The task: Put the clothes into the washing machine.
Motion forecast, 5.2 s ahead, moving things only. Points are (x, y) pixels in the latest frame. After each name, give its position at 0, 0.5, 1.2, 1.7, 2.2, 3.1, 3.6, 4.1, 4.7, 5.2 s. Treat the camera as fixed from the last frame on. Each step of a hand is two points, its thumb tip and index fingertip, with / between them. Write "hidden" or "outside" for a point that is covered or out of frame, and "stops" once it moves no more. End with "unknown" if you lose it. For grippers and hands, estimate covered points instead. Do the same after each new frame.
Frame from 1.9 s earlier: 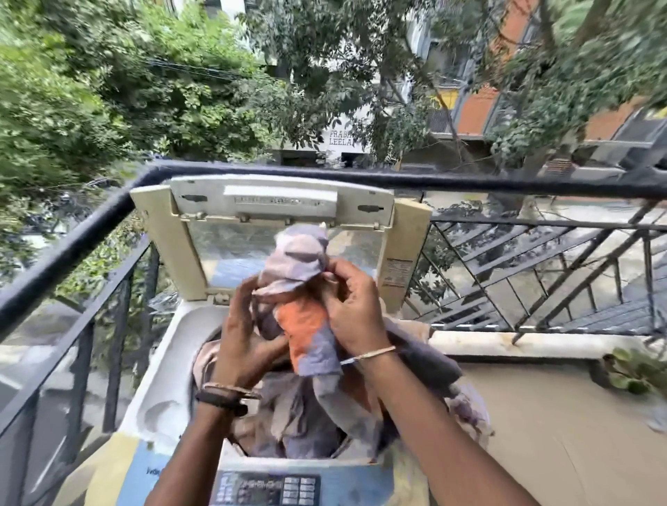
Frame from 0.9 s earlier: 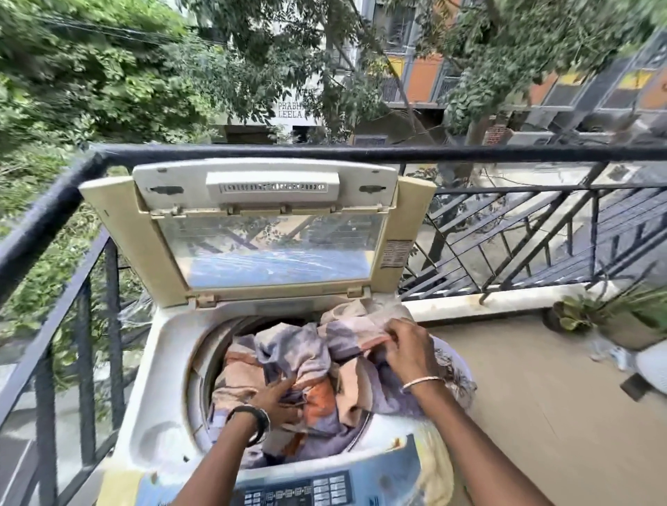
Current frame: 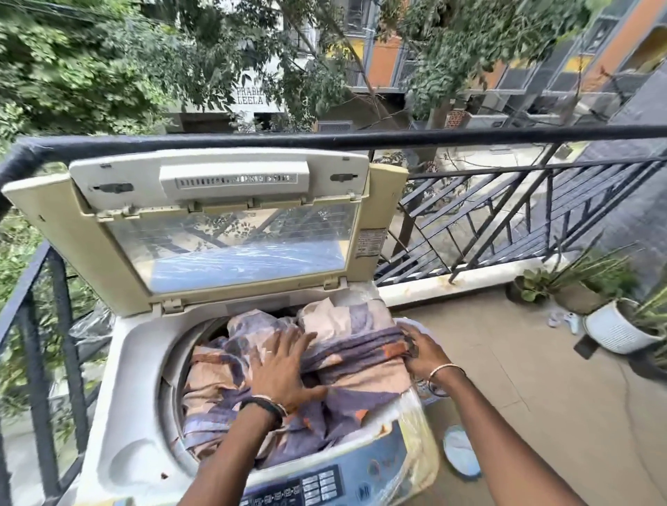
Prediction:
purple and orange patterned cloth: (313, 381) (306, 367) (282, 373) (274, 388) (272, 395) (234, 405) stops
grey cloth: (427, 358) (427, 358) (427, 358) (427, 358) (427, 358) (427, 358) (427, 358) (427, 358) (402, 360) (410, 345)
left hand: (330, 391)/(314, 333) (306, 371)/(290, 339) (305, 410)/(303, 363) (284, 418)/(277, 385) (273, 398)/(269, 388) (489, 357)/(495, 352) (474, 346)/(477, 346) (423, 343)/(424, 344) (398, 365)/(398, 365) (414, 356)/(404, 349)
right hand: (403, 362)/(394, 330) (352, 287)/(346, 278) (316, 404)/(325, 389) (328, 373)/(334, 342) (325, 376)/(321, 375) (507, 366)/(495, 364) (510, 353)/(503, 354) (458, 354)/(453, 355) (417, 349)/(418, 338) (431, 344)/(427, 338)

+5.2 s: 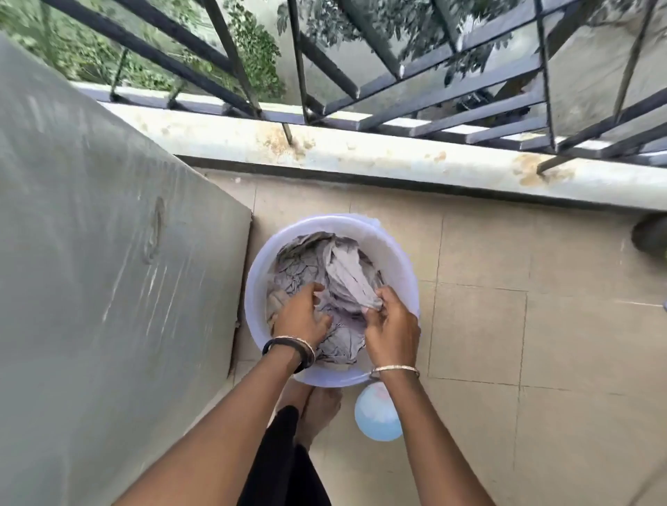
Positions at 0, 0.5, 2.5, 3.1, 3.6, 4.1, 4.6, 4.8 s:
grey cloth: (333, 292) (337, 325) hidden hidden outside outside hidden hidden
left hand: (330, 315)/(322, 291) (306, 330)/(317, 275) unknown
right hand: (373, 312)/(369, 298) (416, 505)/(432, 479) unknown

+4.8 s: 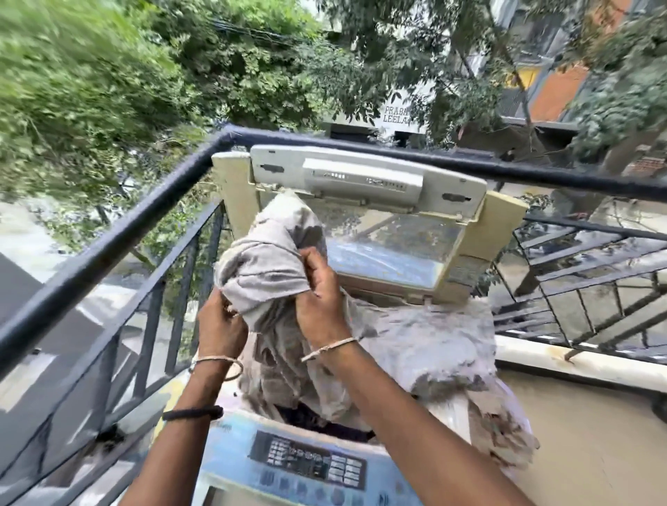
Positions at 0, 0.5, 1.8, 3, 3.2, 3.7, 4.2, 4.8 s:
grey cloth: (313, 323) (351, 351) (336, 372) (339, 360) stops
brown cloth: (505, 433) (505, 433) (505, 433) (505, 433) (505, 433) (505, 433) (491, 406) (530, 385)
left hand: (253, 300)/(242, 289) (316, 352)/(322, 334) (331, 351)/(332, 349) (569, 447)/(569, 446) (553, 436)/(548, 432) (506, 401)/(503, 396) (490, 405)/(488, 399) (529, 411)/(518, 403)
right hand: (284, 270)/(279, 264) (414, 390)/(424, 362) (365, 382)/(375, 371) (614, 498)/(616, 497) (602, 494)/(596, 487) (538, 439)/(544, 441) (527, 435)/(523, 434) (555, 409)/(555, 402)

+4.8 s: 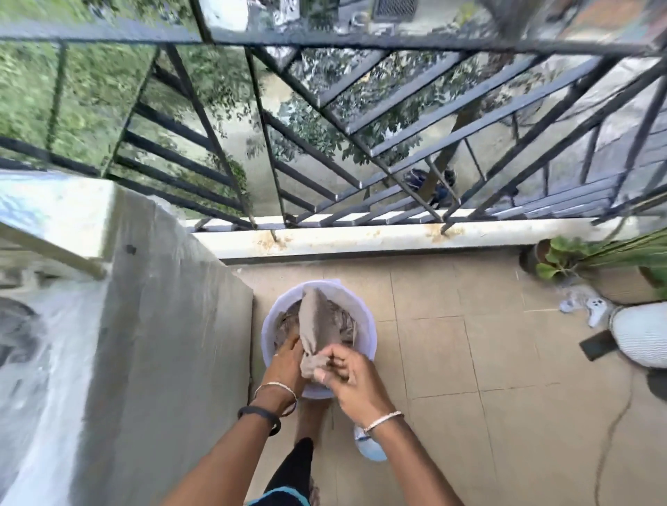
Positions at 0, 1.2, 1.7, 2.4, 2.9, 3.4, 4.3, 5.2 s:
brown cloth: (316, 329) hidden hidden outside outside outside outside hidden
right hand: (318, 374)/(314, 368) outside unknown

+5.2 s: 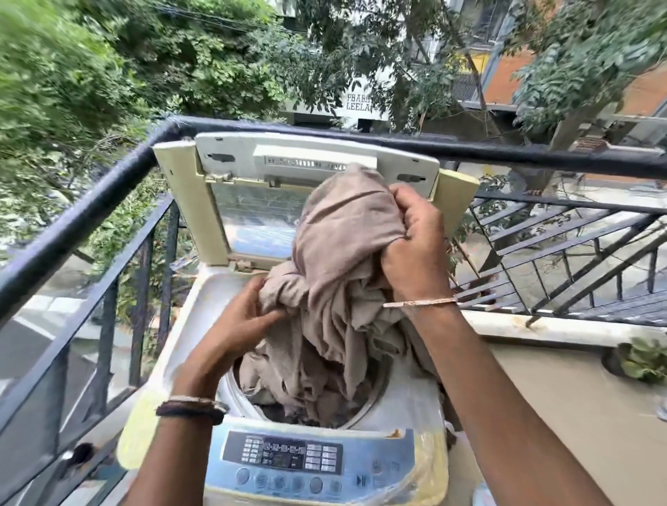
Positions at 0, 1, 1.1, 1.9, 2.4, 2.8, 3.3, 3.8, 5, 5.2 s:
brown cloth: (333, 292) (353, 344) (362, 345) (372, 339) (383, 308) (325, 315) (315, 305) (321, 343) (339, 343) (334, 344)
left hand: (286, 317)/(287, 287) (330, 349)/(324, 333) (338, 340)/(329, 324) (374, 342)/(358, 323) (368, 324)/(347, 280) (276, 283)/(250, 258) (280, 293)/(272, 245) (297, 362)/(269, 288) (318, 390)/(308, 323) (315, 385)/(309, 324)
right hand: (386, 227)/(364, 206) (443, 332)/(428, 316) (471, 370)/(468, 336) (435, 320)/(437, 326) (374, 277)/(363, 261) (372, 362)/(373, 274) (404, 276)/(388, 243) (327, 374)/(332, 367) (420, 320)/(435, 302) (430, 319)/(430, 317)

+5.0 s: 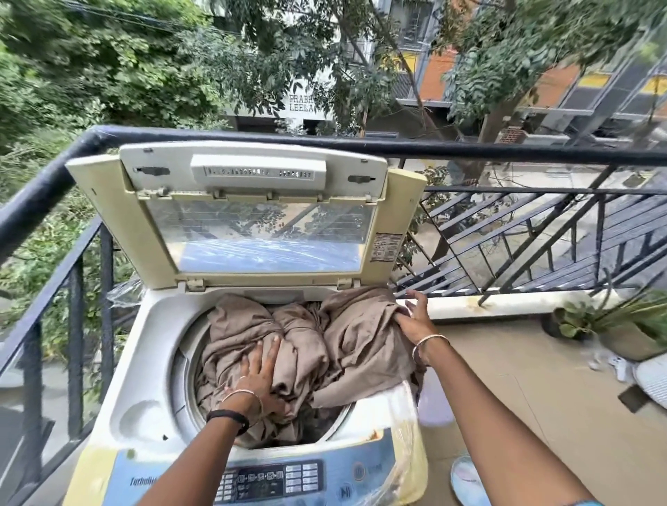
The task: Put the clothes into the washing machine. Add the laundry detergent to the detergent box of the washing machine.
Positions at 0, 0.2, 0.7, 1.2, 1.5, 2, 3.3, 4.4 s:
brown cloth: (307, 355) (303, 356) (291, 342) (278, 351) (266, 345) (268, 338) (339, 407) hidden
left hand: (291, 405)/(273, 337) (288, 400)/(275, 337) (220, 330)/(206, 314) (276, 381)/(250, 346) (260, 384)/(241, 351) (265, 376)/(248, 343) (459, 434)/(458, 429) (520, 461)/(516, 462)
right hand: (385, 317)/(397, 297) (395, 315)/(394, 313) (249, 416)/(239, 372) (320, 373)/(325, 312) (257, 394)/(298, 333) (265, 384)/(298, 330) (475, 439)/(463, 437) outside

